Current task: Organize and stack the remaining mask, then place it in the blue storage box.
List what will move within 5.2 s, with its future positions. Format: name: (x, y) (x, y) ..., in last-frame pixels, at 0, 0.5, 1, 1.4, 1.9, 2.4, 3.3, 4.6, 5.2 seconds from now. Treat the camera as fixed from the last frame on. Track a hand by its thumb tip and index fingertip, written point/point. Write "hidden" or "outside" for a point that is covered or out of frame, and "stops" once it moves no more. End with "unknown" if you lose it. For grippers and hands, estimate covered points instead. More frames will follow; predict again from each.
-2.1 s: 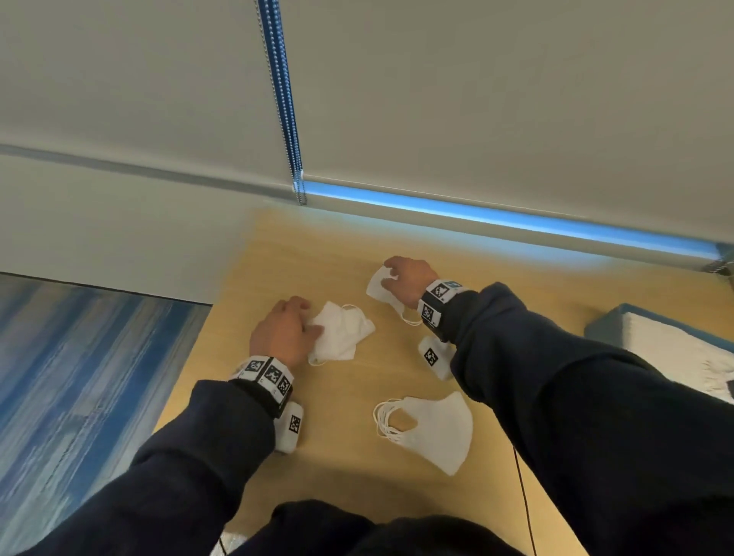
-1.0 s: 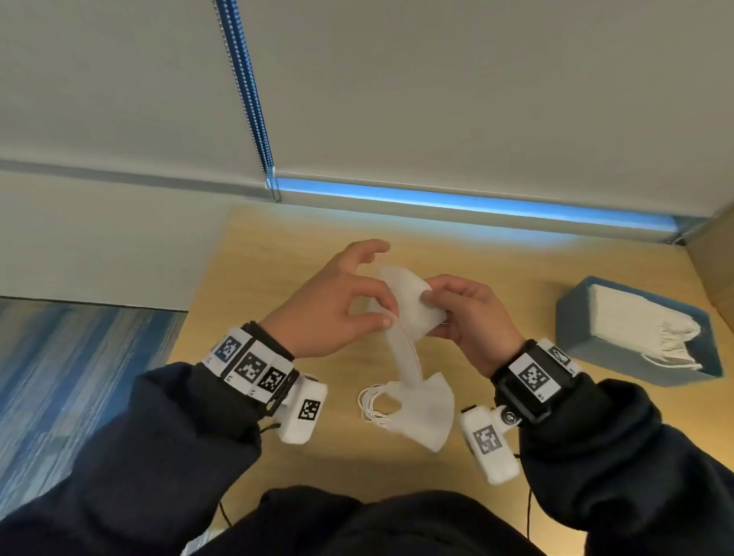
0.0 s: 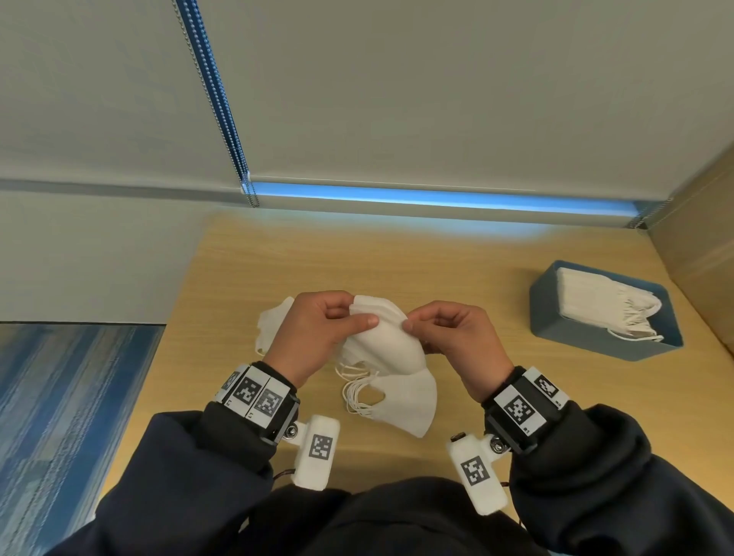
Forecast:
white folded face mask: (382, 337) (378, 345) (377, 347) (377, 349) (406, 386) (406, 393) (407, 396) hidden hidden
white folded face mask: (272, 323) (272, 323) (272, 323) (272, 323) (272, 323) (272, 323) (272, 323) (311, 321) (380, 342)
left hand: (373, 318)/(371, 313) (372, 314)/(366, 322) (372, 315)/(368, 312) (372, 316)/(368, 316) (363, 380)/(358, 370) (358, 381)/(361, 374) (378, 380)/(371, 361) (306, 327)/(306, 329) (369, 337)/(371, 288)
right hand: (407, 324)/(406, 324) (403, 338)/(405, 337) (403, 340)/(404, 336) (404, 342)/(405, 342) (437, 390)/(437, 384) (431, 403)/(437, 397) (428, 396)/(441, 392) (383, 336)/(380, 340) (395, 326)/(385, 331)

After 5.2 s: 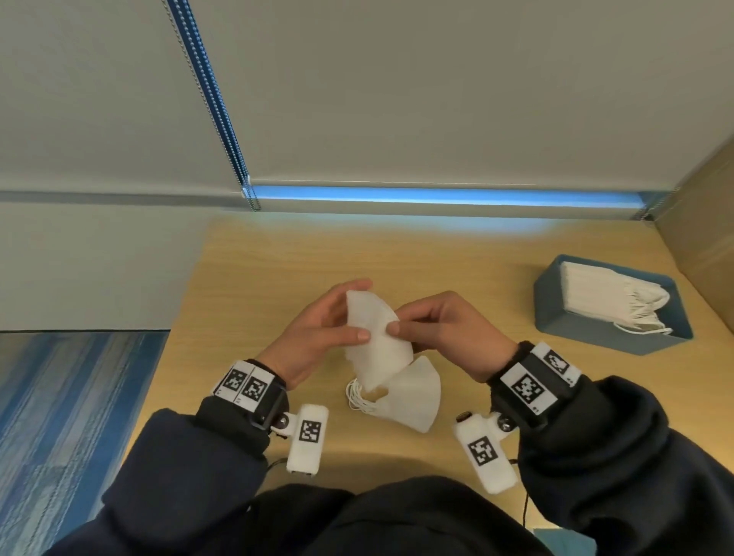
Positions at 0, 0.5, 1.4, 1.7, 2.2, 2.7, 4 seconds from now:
white folded face mask: (376, 339) (405, 357) (411, 391) (410, 392) hidden hidden hidden
stack of white face masks: (411, 397) (411, 397) (411, 397) (411, 397) (415, 395) (417, 373) outside
left hand: (368, 336)/(371, 287) (347, 347)/(348, 348) (364, 380)/(359, 378) (361, 377)/(357, 376) (398, 401)/(401, 349) (396, 374)/(398, 365) (681, 304)/(682, 295)
right hand: (394, 325)/(385, 330) (433, 367)/(430, 365) (437, 399)/(444, 394) (434, 401)/(443, 395) (422, 392)/(436, 359) (422, 374)/(421, 363) outside/(726, 304)

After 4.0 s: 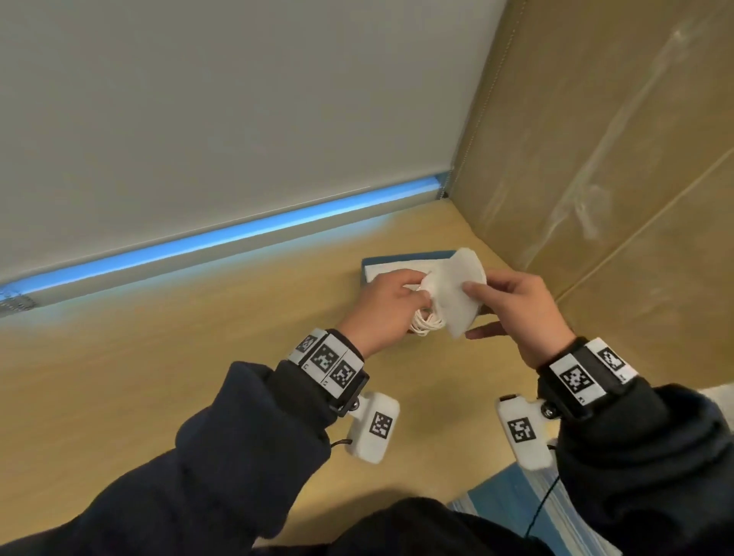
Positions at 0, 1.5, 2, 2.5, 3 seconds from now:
blue storage box of masks: (407, 275) (425, 283) (294, 329) (237, 367) (252, 366)
left hand: (428, 292)/(432, 281) (388, 274)/(364, 260) (271, 354)/(250, 334) (210, 399)/(194, 369) (226, 428)/(193, 384)
right hand: (466, 284)/(458, 281) (462, 268)/(456, 265) (342, 297)/(336, 294) (288, 339)/(279, 337) (305, 340)/(314, 330)

